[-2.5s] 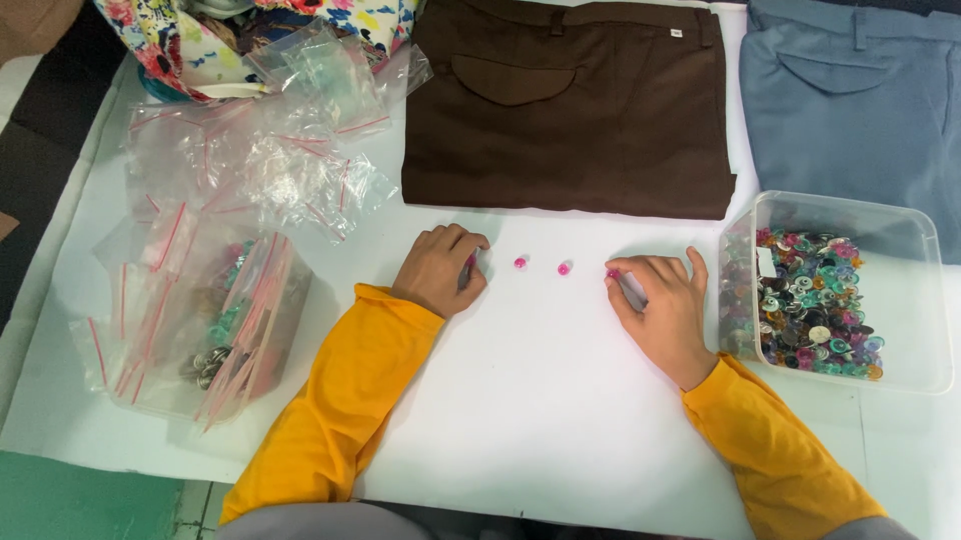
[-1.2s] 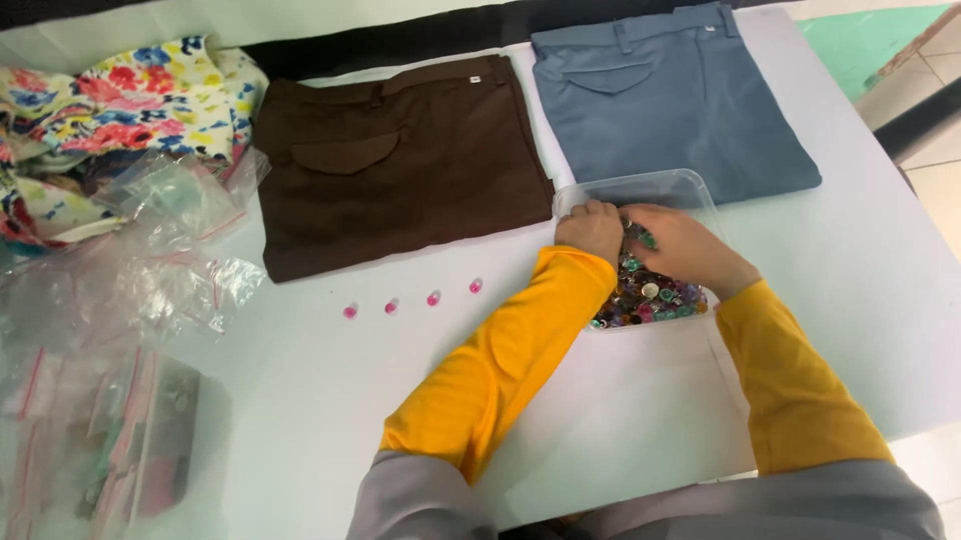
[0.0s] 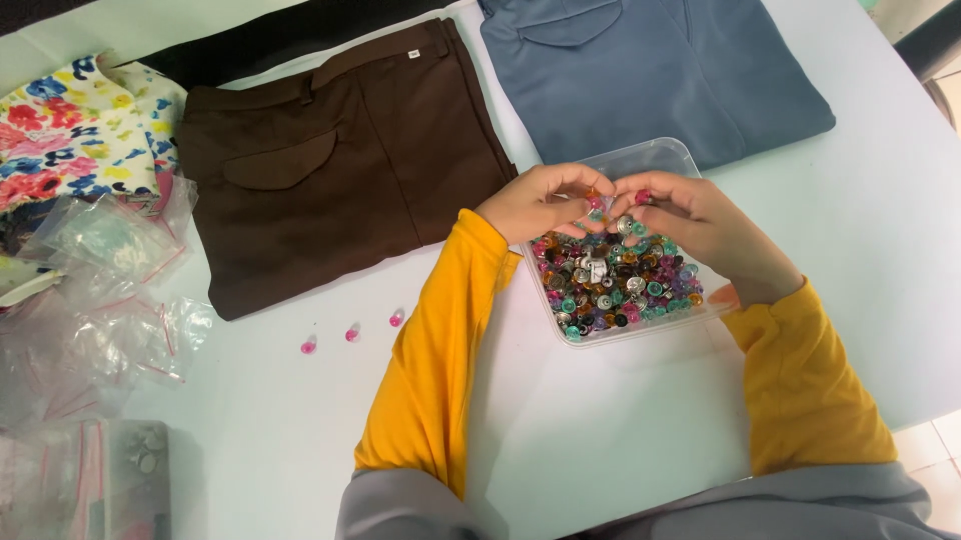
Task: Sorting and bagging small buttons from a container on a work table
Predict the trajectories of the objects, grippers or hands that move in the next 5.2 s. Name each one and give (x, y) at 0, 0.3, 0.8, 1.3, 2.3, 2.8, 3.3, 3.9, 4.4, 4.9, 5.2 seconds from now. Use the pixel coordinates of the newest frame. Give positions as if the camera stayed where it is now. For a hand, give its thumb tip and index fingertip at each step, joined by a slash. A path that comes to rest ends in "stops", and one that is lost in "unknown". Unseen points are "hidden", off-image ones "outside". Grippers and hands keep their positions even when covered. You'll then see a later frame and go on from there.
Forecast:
pink translucent button: (595, 201) (599, 200) hidden hidden hidden (407, 365) stops
pink translucent button: (643, 197) (641, 196) (625, 190) (628, 209) (467, 383) (440, 346) stops
left hand: (587, 206)/(613, 192) (593, 204)/(614, 187) (606, 197)/(615, 190) (597, 220)/(602, 200) (408, 380)/(409, 371) (405, 380)/(401, 363) (408, 372)/(400, 359) (414, 390)/(391, 359) (609, 308)/(606, 251) (588, 275)/(579, 234) (588, 270)/(588, 235)
right hand: (638, 210)/(609, 188) (631, 212)/(610, 187) (654, 192)/(619, 177) (624, 221)/(619, 202) (458, 398)/(446, 385) (428, 363)/(420, 353) (434, 365)/(428, 355) (428, 395)/(414, 376) (599, 279)/(589, 230) (641, 248)/(625, 219) (634, 305)/(636, 253)

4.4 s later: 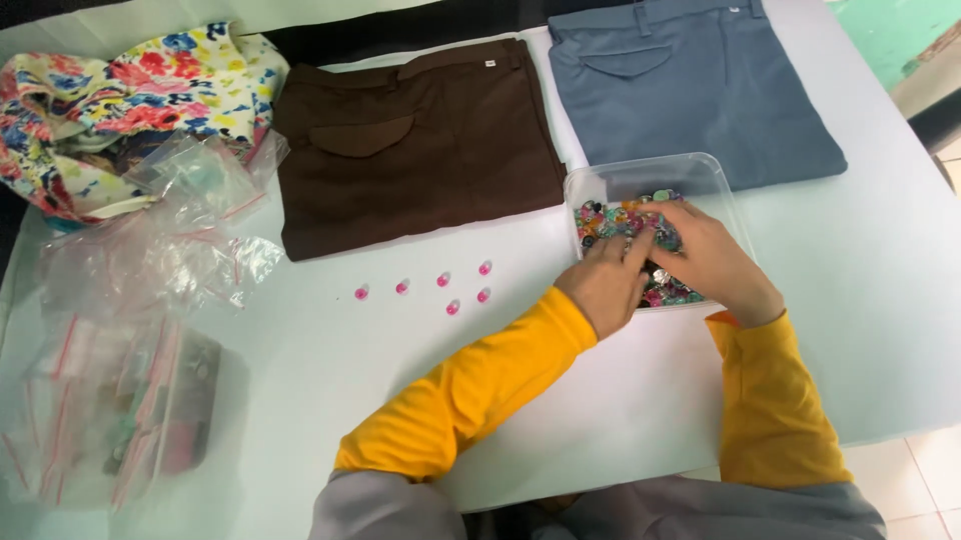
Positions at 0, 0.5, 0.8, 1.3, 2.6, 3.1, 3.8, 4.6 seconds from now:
left hand: (643, 278)/(646, 230) (620, 264)/(618, 225) (624, 254)/(629, 222) (630, 279)/(626, 249) (606, 261)/(606, 266) (615, 251)/(614, 257) (631, 288)/(622, 271) (643, 262)/(645, 244)
right hand: (642, 244)/(638, 203) (677, 231)/(665, 206) (662, 287)/(668, 245) (653, 260)/(646, 234) (646, 262)/(644, 227) (652, 256)/(639, 249) (673, 243)/(650, 236) (692, 236)/(702, 235)

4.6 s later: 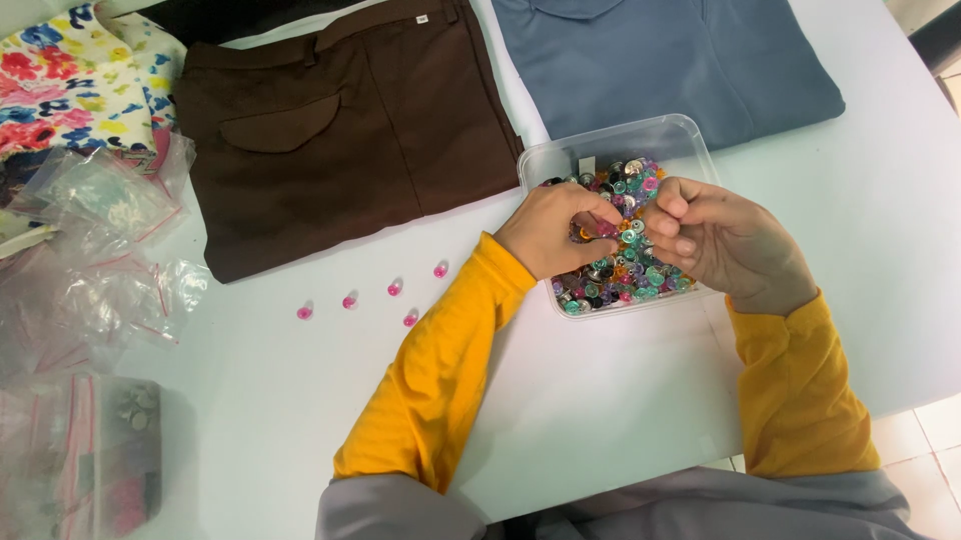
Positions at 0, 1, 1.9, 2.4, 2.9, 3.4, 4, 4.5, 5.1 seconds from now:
pink translucent button: (605, 229) (331, 324) (326, 335) stops
pink translucent button: hidden (498, 307) (381, 337) (373, 330) stops
left hand: (616, 249)/(617, 228) (331, 332)/(330, 319) (334, 361)/(333, 340) (324, 356)/(325, 339) (328, 356)/(328, 333) (483, 356)/(493, 326) (605, 280)/(611, 217) (602, 229)/(599, 226) (598, 208)/(618, 171)
right hand: (670, 219)/(682, 218) (483, 330)/(463, 314) (355, 354)/(346, 343) (409, 334)/(397, 316) (407, 336)/(396, 317) (547, 270)/(552, 202) (618, 279)/(607, 192) (630, 239)/(626, 214) (674, 209)/(639, 174)

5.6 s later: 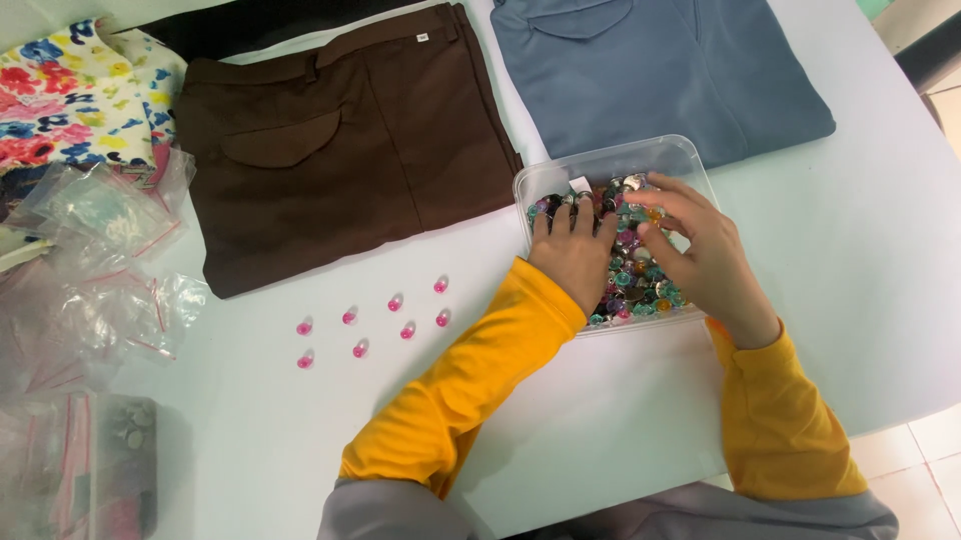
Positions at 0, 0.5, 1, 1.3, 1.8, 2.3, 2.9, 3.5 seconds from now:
pink translucent button: hidden hidden hidden hidden (623, 254) (629, 239) (637, 216) (618, 223)
left hand: (603, 257)/(609, 217) (602, 247)/(606, 208) (598, 244)/(596, 232) (596, 242)/(595, 230) (587, 242)/(583, 231) (580, 265)/(584, 251) (608, 225)/(624, 214) (607, 231)/(618, 212)
right hand: (638, 228)/(623, 196) (625, 254)/(619, 216) (629, 260)/(613, 226) (616, 266)/(611, 244) (618, 269)/(618, 261) (635, 240)/(626, 233) (650, 211)/(633, 205) (627, 226)/(618, 218)

